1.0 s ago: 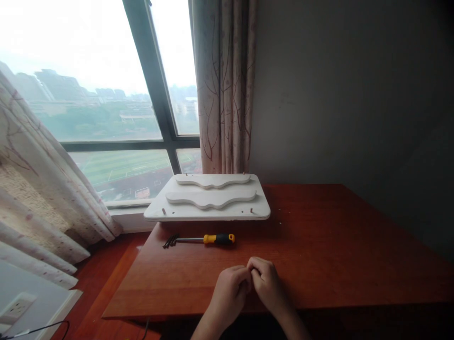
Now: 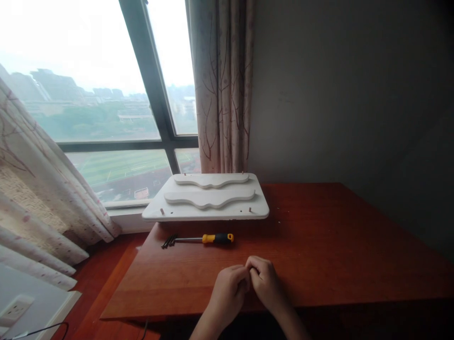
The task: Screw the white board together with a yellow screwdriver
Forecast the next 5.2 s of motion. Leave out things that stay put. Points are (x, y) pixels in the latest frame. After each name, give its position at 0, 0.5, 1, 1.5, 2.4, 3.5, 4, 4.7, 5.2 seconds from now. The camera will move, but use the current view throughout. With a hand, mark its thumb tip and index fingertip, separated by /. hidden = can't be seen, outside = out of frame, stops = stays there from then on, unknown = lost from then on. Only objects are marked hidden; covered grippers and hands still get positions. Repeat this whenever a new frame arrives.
yellow and black screwdriver: (209, 239) (209, 239) (209, 238) (245, 263) (259, 270) stops
white board with casters: (207, 195) (207, 195) (207, 195) (207, 195) (207, 195) (214, 197) (227, 208) (236, 219) (236, 218)
white wavy rail: (211, 181) (211, 181) (211, 181) (211, 181) (211, 181) (216, 182) (226, 190) (233, 199) (233, 199)
white wavy rail: (209, 198) (209, 198) (209, 198) (209, 198) (209, 198) (215, 201) (229, 213) (238, 227) (237, 227)
bunch of dark screws: (168, 243) (168, 243) (187, 252) (204, 262) (211, 274) stops
left hand: (241, 291)/(244, 293) (189, 246)/(194, 241) (174, 245)/(177, 239) (201, 267)/(206, 268) (191, 258)/(196, 252) (168, 212)/(169, 210) (179, 229)/(180, 230) (184, 249)/(185, 248) (175, 239)/(175, 227)
right hand: (253, 272)/(252, 279) (238, 247)/(228, 244) (217, 244)/(210, 236) (256, 267)/(245, 260) (269, 256)/(263, 251) (255, 211)/(252, 213) (278, 223)/(275, 227) (296, 241)/(292, 245) (300, 226)/(295, 224)

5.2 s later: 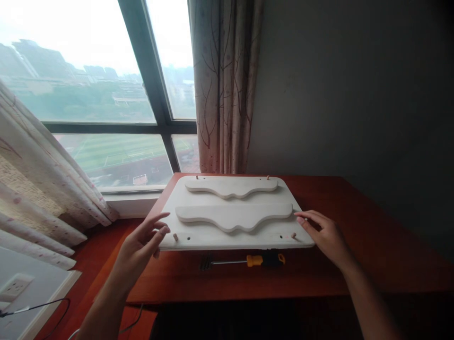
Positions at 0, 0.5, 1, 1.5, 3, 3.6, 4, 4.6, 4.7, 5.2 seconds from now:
white wavy rail: (231, 189) (231, 188) (231, 189) (229, 181) (230, 170) (232, 170) (232, 173) stops
left hand: (168, 229)/(169, 216) (194, 188)/(194, 182) (194, 189)/(194, 180) (192, 184)/(192, 180) (195, 171)/(193, 169) (197, 173)/(196, 170) stops
right hand: (299, 219)/(294, 217) (277, 191)/(273, 182) (270, 190)/(267, 182) (271, 187)/(267, 179) (269, 172)/(264, 169) (272, 173)/(267, 170) (271, 175)/(266, 171) stops

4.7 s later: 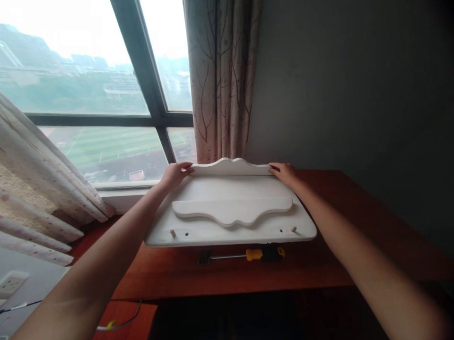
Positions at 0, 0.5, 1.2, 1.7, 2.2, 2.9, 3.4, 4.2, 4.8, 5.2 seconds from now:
white wavy rail: (233, 212) (233, 212) (233, 212) (233, 212) (236, 211) (235, 196) (236, 211) (236, 218) (237, 226) (237, 228)
left hand: (194, 170)/(193, 167) (194, 170)/(193, 167) (194, 169)/(193, 166) (182, 206)/(186, 200) (183, 217)/(187, 208) (184, 202)/(184, 195) (174, 212)/(174, 205) (172, 221)/(172, 212) (169, 234)/(170, 222) (168, 236)/(170, 224)
right hand: (270, 170)/(266, 166) (270, 171)/(266, 166) (271, 169)/(267, 166) (288, 204)/(282, 200) (287, 209)/(281, 199) (286, 197)/(280, 191) (297, 213)/(291, 207) (297, 218)/(292, 211) (302, 228)/(297, 220) (301, 230)/(297, 223)

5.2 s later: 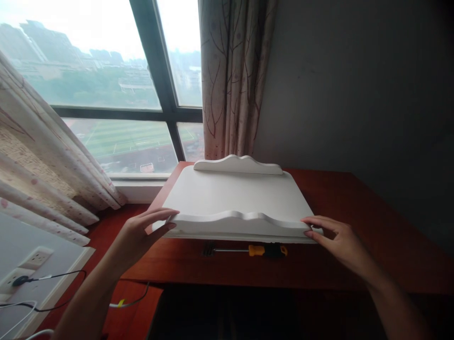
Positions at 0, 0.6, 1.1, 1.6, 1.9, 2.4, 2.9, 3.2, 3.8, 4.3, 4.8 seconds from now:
white board with casters: (238, 198) (238, 198) (238, 198) (238, 198) (238, 198) (238, 198) (238, 198) (238, 198) (239, 199) (239, 172) (242, 181)
white wavy rail: (238, 164) (238, 164) (238, 164) (238, 164) (238, 164) (238, 164) (238, 164) (238, 164) (239, 165) (236, 216) (239, 222)
white wavy rail: (241, 224) (241, 225) (241, 224) (240, 225) (240, 225) (240, 224) (240, 224) (240, 224) (240, 228) (244, 128) (243, 161)
left hand: (176, 226)/(177, 215) (175, 227)/(177, 216) (176, 227)/(178, 218) (175, 228)/(176, 218) (175, 228)/(176, 217) (174, 227)/(177, 217) (166, 211)/(170, 202) (178, 186)/(176, 184) (179, 192)/(181, 196) (172, 171)/(173, 170) unknown
right hand: (305, 231)/(301, 223) (305, 230)/(300, 223) (305, 230)/(300, 222) (305, 231)/(300, 222) (306, 231)/(302, 222) (307, 231)/(303, 221) (319, 200)/(316, 194) (301, 197)/(297, 198) (298, 200)/(293, 200) (305, 181)/(305, 175) unknown

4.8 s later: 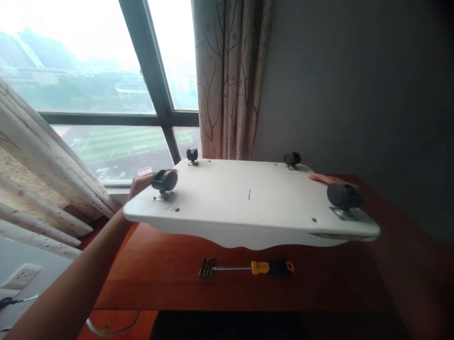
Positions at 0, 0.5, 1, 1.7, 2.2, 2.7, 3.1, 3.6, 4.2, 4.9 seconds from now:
yellow and black screwdriver: (260, 268) (260, 268) (260, 268) (260, 268) (260, 268) (260, 268) (260, 268) (263, 268) (269, 267) (273, 263)
white board with casters: (242, 189) (245, 197) stops
white wavy rail: (243, 167) (242, 202) (241, 239) stops

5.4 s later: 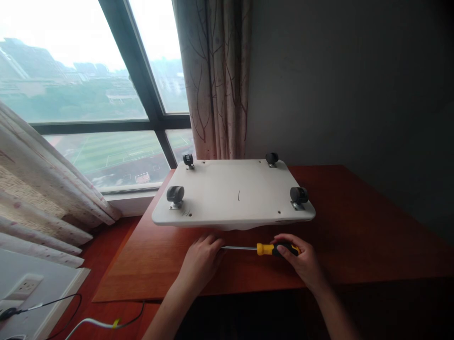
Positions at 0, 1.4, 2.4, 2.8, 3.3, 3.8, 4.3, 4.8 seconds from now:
yellow and black screwdriver: (265, 249) (267, 246) (268, 246) (268, 245) (297, 235) (332, 191) (314, 189) (305, 191)
left hand: (220, 250)/(223, 248) (273, 213)/(277, 213) (277, 211)/(283, 202) (275, 208)/(282, 207) (241, 224)/(246, 213) (239, 250)/(246, 241) stops
right hand: (277, 246)/(274, 240) (282, 241)/(278, 238) (282, 242)/(278, 238) (282, 241)/(278, 237) (317, 228)/(313, 225) (349, 164)/(348, 158) (329, 163)/(325, 156) (312, 166)/(307, 163)

